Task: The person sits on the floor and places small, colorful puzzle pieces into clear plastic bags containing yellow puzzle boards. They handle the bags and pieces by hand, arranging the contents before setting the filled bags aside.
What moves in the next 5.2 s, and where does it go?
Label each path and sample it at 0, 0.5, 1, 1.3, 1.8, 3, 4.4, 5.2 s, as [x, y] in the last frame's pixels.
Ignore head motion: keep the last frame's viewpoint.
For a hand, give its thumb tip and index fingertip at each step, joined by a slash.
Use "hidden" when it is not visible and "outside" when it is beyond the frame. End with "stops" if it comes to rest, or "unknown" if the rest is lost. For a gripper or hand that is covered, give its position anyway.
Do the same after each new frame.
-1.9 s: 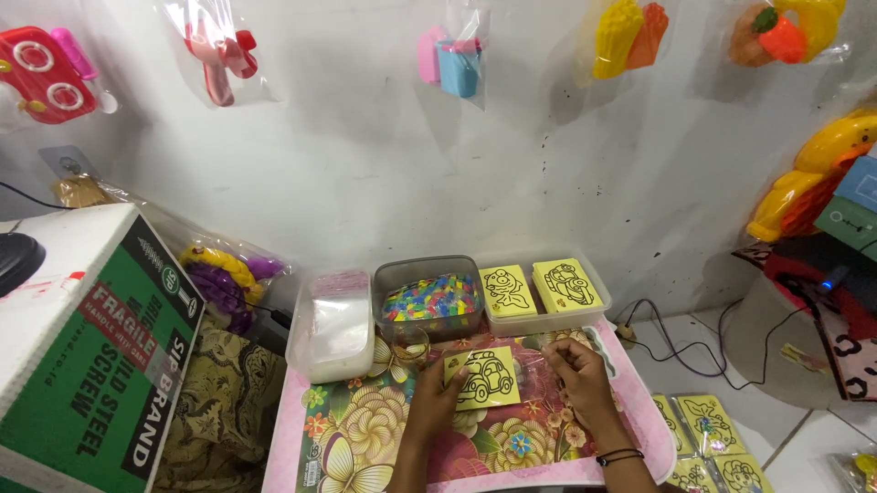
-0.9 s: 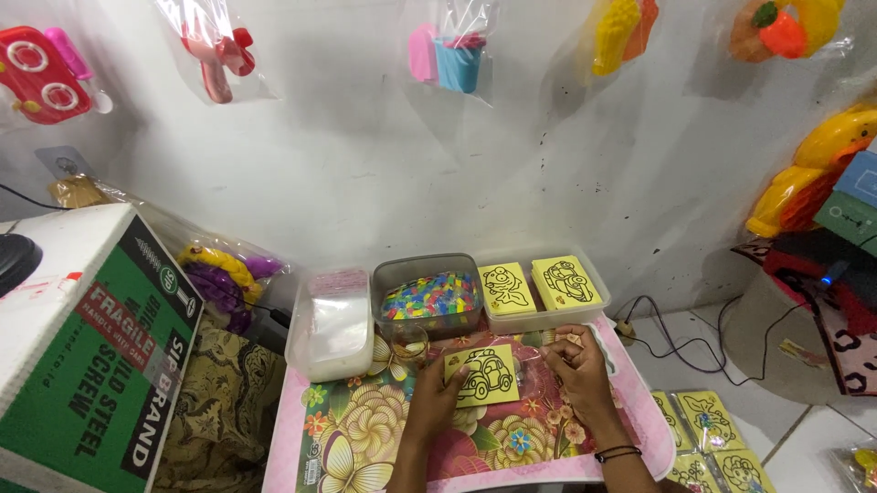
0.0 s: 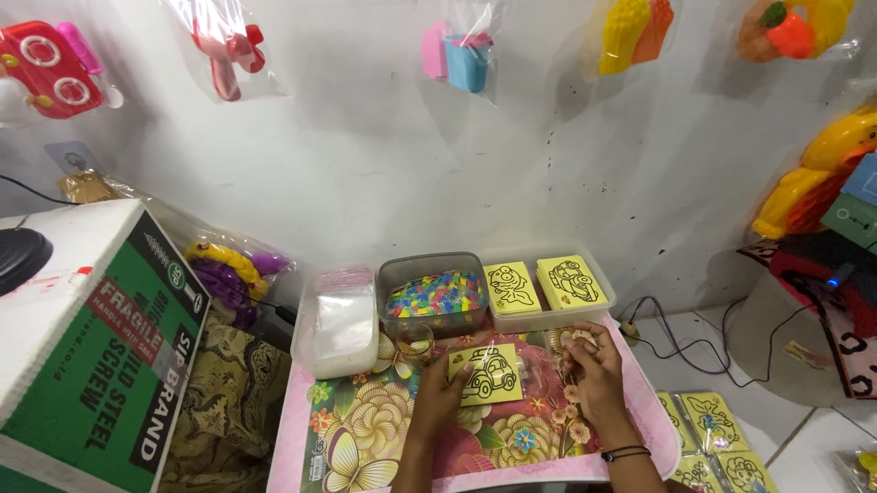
bunch of small colorful pieces: hidden hidden hidden [418, 291] [450, 281] [552, 350] [502, 384] [499, 388]
left hand: [469, 368]/[471, 358] [467, 365]/[468, 361] [468, 367]/[469, 361] [468, 365]/[468, 356] [465, 364]/[466, 358] [456, 361]/[458, 358] [477, 376]/[478, 369] [486, 387]/[480, 367]
right hand: [571, 348]/[577, 325] [561, 343]/[563, 323] [425, 298]/[417, 293] [428, 309]/[418, 293] [440, 290]/[430, 265] [562, 352]/[568, 346] [516, 386]/[520, 374] [517, 390]/[512, 371]

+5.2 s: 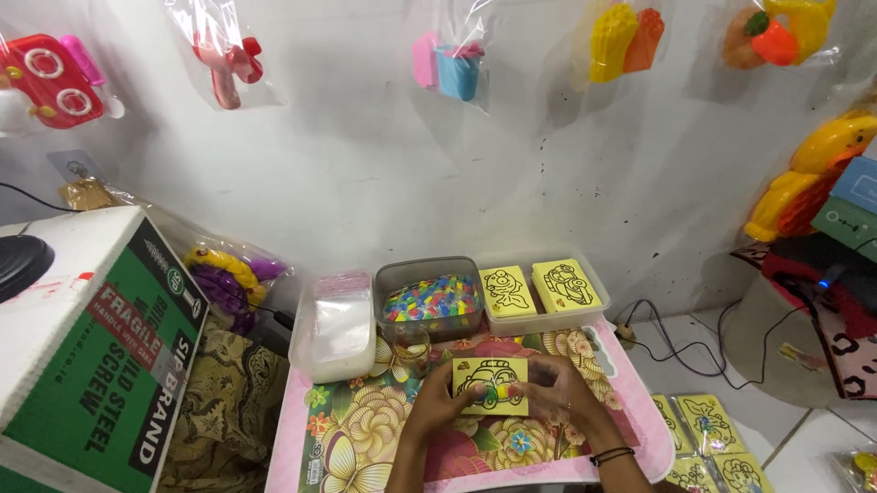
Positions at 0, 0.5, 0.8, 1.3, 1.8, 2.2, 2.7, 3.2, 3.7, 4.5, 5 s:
yellow car puzzle board in clear plastic bag: [491, 386] [490, 386] [491, 386] [491, 387] [490, 387] [486, 379] [485, 379] [485, 380] [483, 379] [468, 385] [474, 385]
bunch of small colorful pieces: [496, 392] [487, 398] [492, 400] [490, 402] [489, 401] [485, 396] [483, 394] stops
left hand: [482, 391]/[477, 370] [482, 390]/[477, 373] [482, 391]/[478, 372] [483, 394]/[476, 379] [479, 390]/[475, 373] [476, 383]/[472, 368] [473, 382]/[472, 364] [472, 381]/[471, 369] stops
right hand: [513, 393]/[509, 375] [507, 405]/[506, 361] [511, 399]/[508, 365] [504, 404]/[507, 358] [537, 359]/[533, 367] [565, 344]/[553, 355] [540, 358]/[523, 362] [544, 356]/[527, 362] [575, 343]/[560, 340] [415, 348]/[411, 321] [403, 345]/[403, 345]

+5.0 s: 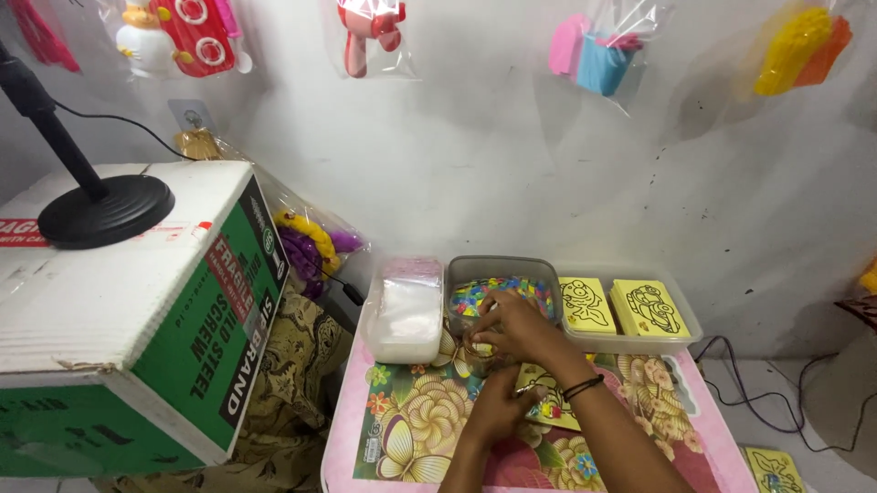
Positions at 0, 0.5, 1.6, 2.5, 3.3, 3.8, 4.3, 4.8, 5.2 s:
left hand: [539, 395]/[542, 375] [537, 392]/[534, 379] [538, 390]/[534, 374] [538, 381]/[537, 378] [536, 383]/[534, 382] [541, 390]/[537, 376] [543, 388]/[541, 392] [541, 388]/[540, 393] [537, 382]/[536, 383]
right hand: [478, 342]/[477, 342] [628, 337]/[636, 337] [644, 392]/[637, 381] [573, 387]/[568, 376] [581, 395]/[583, 385] [580, 395]/[586, 345] [577, 399]/[584, 348] [578, 397]/[577, 356] [595, 373]/[584, 350]

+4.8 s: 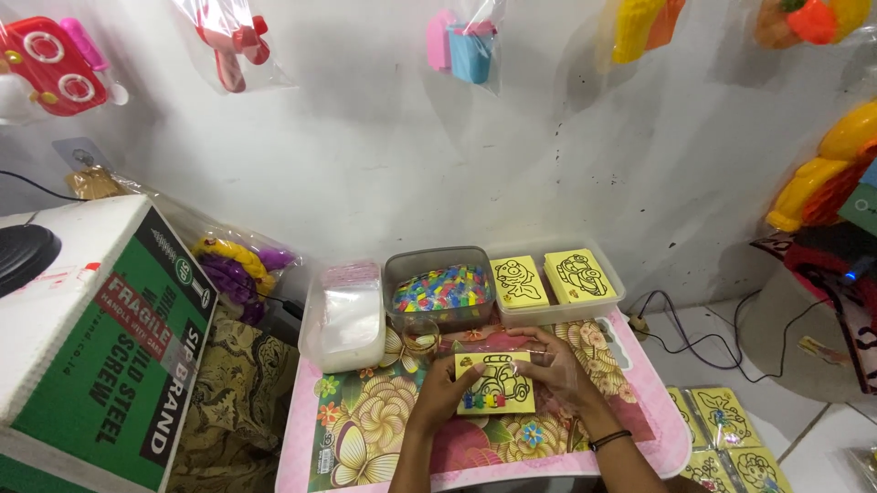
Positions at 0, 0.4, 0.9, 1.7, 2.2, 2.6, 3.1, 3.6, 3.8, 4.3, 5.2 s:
yellow car puzzle board in clear plastic bag: [495, 382] [494, 376] [482, 355] [510, 376] [507, 368] [508, 369] [506, 374] [503, 381] [505, 381] [505, 387] [512, 387]
bunch of small colorful pieces: [485, 400] [484, 393] [478, 374] [528, 389] [523, 376] [525, 377] [522, 390] [519, 394] [520, 395] [521, 404] [530, 400]
left hand: [481, 369]/[483, 375] [477, 365]/[478, 366] [457, 350]/[465, 353] [481, 367]/[486, 364] [477, 361]/[482, 355] [480, 363]/[483, 359] [479, 364]/[484, 359] [478, 364]/[482, 359] [479, 366]/[480, 351] [479, 363]/[467, 325] [477, 361]/[482, 360]
right hand: [515, 371]/[511, 332] [527, 345]/[517, 326] [528, 382]/[526, 336] [529, 352]/[522, 350] [514, 377]/[519, 328] [516, 373]/[520, 325] [513, 374]/[522, 319] [524, 362]/[515, 337] [527, 355]/[519, 338] [522, 361]/[520, 336] [528, 355]/[527, 356]

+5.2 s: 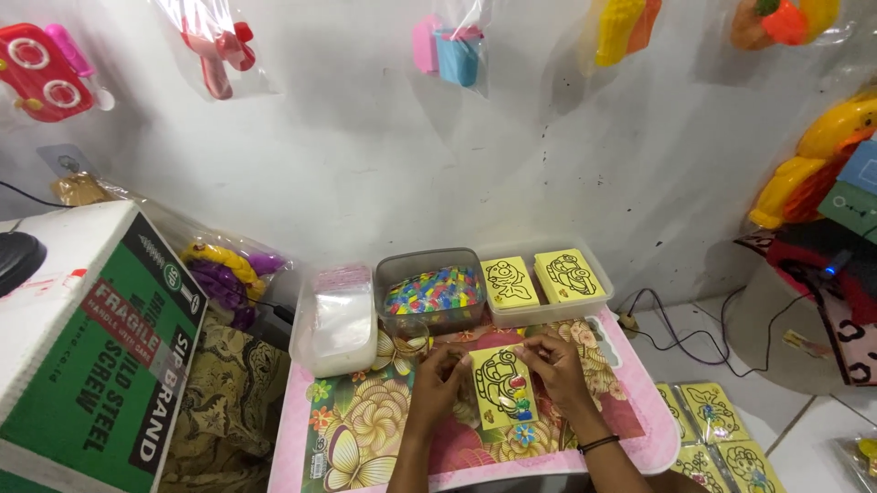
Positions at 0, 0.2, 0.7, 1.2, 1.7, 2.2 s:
left hand: [468, 361]/[473, 359] [467, 359]/[470, 360] [466, 357]/[464, 345] [481, 375]/[484, 360] [493, 376]/[491, 355] [488, 374]/[485, 347]
right hand: [518, 354]/[518, 355] [518, 351]/[518, 349] [515, 350]/[514, 352] [513, 352]/[517, 356] [518, 351]/[519, 340] [496, 371]/[497, 346]

